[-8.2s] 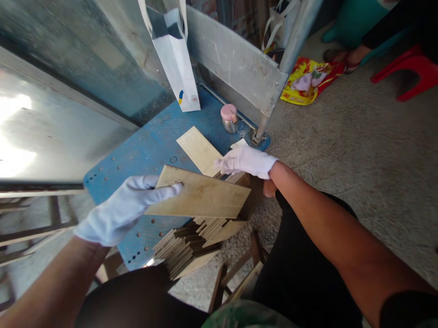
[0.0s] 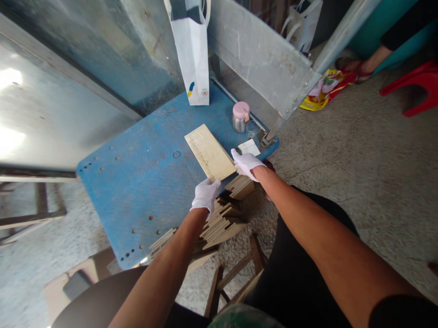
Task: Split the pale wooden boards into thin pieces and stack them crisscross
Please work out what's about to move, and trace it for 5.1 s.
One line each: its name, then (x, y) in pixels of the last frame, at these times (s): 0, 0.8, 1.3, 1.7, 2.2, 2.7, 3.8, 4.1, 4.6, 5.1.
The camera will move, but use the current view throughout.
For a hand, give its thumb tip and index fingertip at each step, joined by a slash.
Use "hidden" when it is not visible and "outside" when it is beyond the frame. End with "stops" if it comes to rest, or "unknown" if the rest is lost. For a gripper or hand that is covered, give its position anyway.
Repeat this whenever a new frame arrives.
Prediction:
pale wooden board with dark streak: (210, 154) (211, 164) (194, 193) (190, 198) (251, 199) (254, 189) hidden hidden hidden hidden
left hand: (222, 182)/(221, 179) (220, 187)/(222, 186) (151, 189)/(152, 182) unknown

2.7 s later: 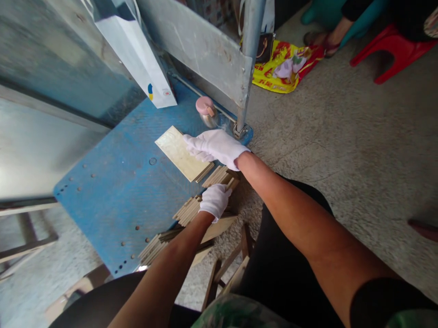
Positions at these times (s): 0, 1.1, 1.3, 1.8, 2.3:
left hand: (231, 190)/(227, 195) (195, 183)/(197, 181) (195, 181)/(196, 179) stops
right hand: (178, 135)/(191, 152) (205, 161)/(212, 162) (207, 169)/(212, 168) (204, 169)/(208, 169) (198, 166)/(202, 168)

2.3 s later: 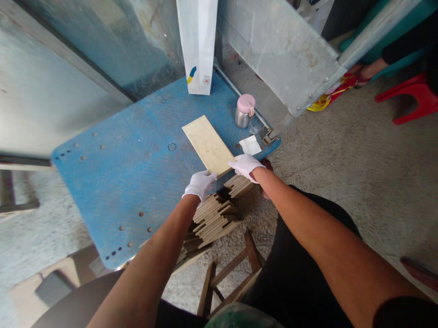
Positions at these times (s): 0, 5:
left hand: (218, 176)/(218, 175) (210, 170)/(209, 174)
right hand: (227, 163)/(229, 166) (221, 153)/(224, 163)

